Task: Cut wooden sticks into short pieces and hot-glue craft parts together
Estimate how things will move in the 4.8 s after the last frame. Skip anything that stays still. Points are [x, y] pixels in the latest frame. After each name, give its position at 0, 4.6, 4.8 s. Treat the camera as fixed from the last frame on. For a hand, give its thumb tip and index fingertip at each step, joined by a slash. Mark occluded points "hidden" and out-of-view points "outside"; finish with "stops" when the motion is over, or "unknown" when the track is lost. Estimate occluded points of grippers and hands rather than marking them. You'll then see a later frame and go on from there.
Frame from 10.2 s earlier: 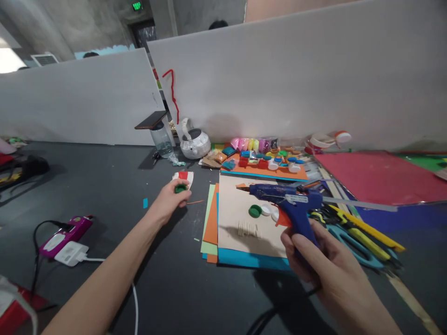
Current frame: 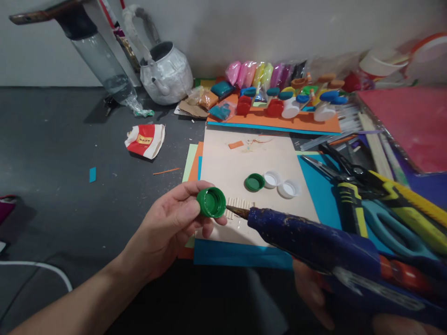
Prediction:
green bottle cap: [212, 202] [168, 167] [80, 133]
left hand: [202, 199]/[213, 191] [157, 165]/[164, 157] [59, 133]/[78, 126]

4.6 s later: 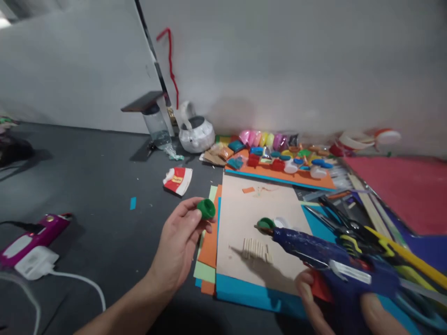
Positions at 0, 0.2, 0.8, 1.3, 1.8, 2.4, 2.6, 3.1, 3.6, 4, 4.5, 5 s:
blue hot glue gun: hidden [295, 239] [206, 191] [205, 194] stops
green bottle cap: [206, 209] [163, 185] [171, 194] [234, 248] [245, 261] [258, 280] [261, 284] [263, 288] [263, 288] [263, 286] [262, 286] [257, 278]
green bottle cap: [265, 224] [265, 224] [265, 224] [265, 230] [301, 275] [288, 297] [283, 295] [280, 295] [280, 295] [279, 294] [278, 293] [271, 284]
left hand: [201, 208]/[202, 201] [156, 187]/[161, 180] [168, 194]/[171, 188] [228, 244]/[231, 232] [242, 259]/[245, 248] [254, 281]/[253, 261] [257, 289]/[256, 265] [261, 297]/[258, 267] [262, 296]/[259, 268] [261, 290]/[260, 269] [262, 290]/[260, 269] [255, 271]/[257, 267]

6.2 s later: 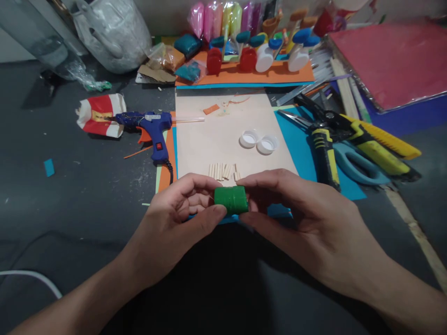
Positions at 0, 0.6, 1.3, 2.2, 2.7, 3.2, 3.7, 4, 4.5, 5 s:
green bottle cap: [223, 200] [223, 200] [220, 199] [220, 200] [224, 201] [217, 197] [230, 214] [228, 213] [221, 205] [215, 199]
green bottle cap: [240, 199] [240, 198] [237, 198] [238, 198] [243, 199] [235, 195] [256, 220] [257, 220] [242, 210] [233, 195]
left hand: [228, 204]/[222, 190] [224, 198]/[224, 189] [221, 195]/[222, 196] [221, 196]/[220, 196] [229, 209]/[222, 192] [218, 204]/[212, 182] [233, 230]/[228, 196] [228, 230]/[225, 195] [224, 223]/[220, 188] [217, 218]/[212, 186]
right hand: [245, 211]/[241, 197] [247, 208]/[241, 194] [247, 212]/[241, 182] [249, 211]/[241, 182] [247, 207]/[241, 194] [264, 190]/[259, 193] [259, 200]/[247, 164] [277, 192]/[261, 164] [285, 204]/[277, 157] [257, 215]/[253, 155]

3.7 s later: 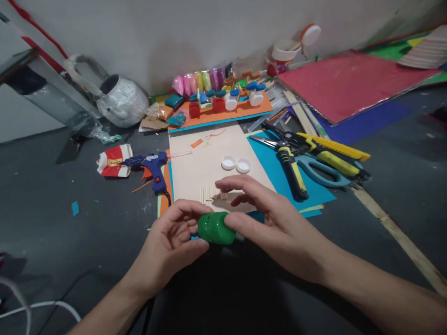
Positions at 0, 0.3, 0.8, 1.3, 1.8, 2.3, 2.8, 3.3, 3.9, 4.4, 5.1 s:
green bottle cap: [207, 227] [207, 227] [201, 221] [195, 217] [205, 223] [204, 220] [183, 187] [181, 176] [188, 178] [188, 178] hidden
green bottle cap: [224, 229] [224, 229] [216, 223] [207, 213] [219, 220] [216, 217] [192, 182] [189, 172] [194, 172] [194, 172] hidden
white bottle cap: [228, 163] [228, 163] [228, 163] [228, 163] [228, 163] [228, 163] [228, 163] [228, 163] [228, 163] [229, 162] [176, 193]
left hand: [211, 240]/[207, 213] [208, 240]/[206, 213] [203, 235]/[200, 208] [196, 231]/[194, 207] [208, 232]/[203, 211] [203, 233]/[201, 209] [184, 195]/[180, 182] [182, 183]/[178, 173] [178, 183]/[168, 174] [169, 194]/[174, 187] [155, 193]/[178, 186]
right hand: [221, 214]/[216, 188] [230, 207]/[222, 188] [242, 214]/[225, 184] [229, 226]/[213, 183] [228, 229]/[214, 207] [226, 224]/[212, 199] [231, 203]/[222, 195] [232, 204]/[224, 200] [239, 194]/[231, 190] [229, 170]/[230, 161] [164, 210]/[152, 195]

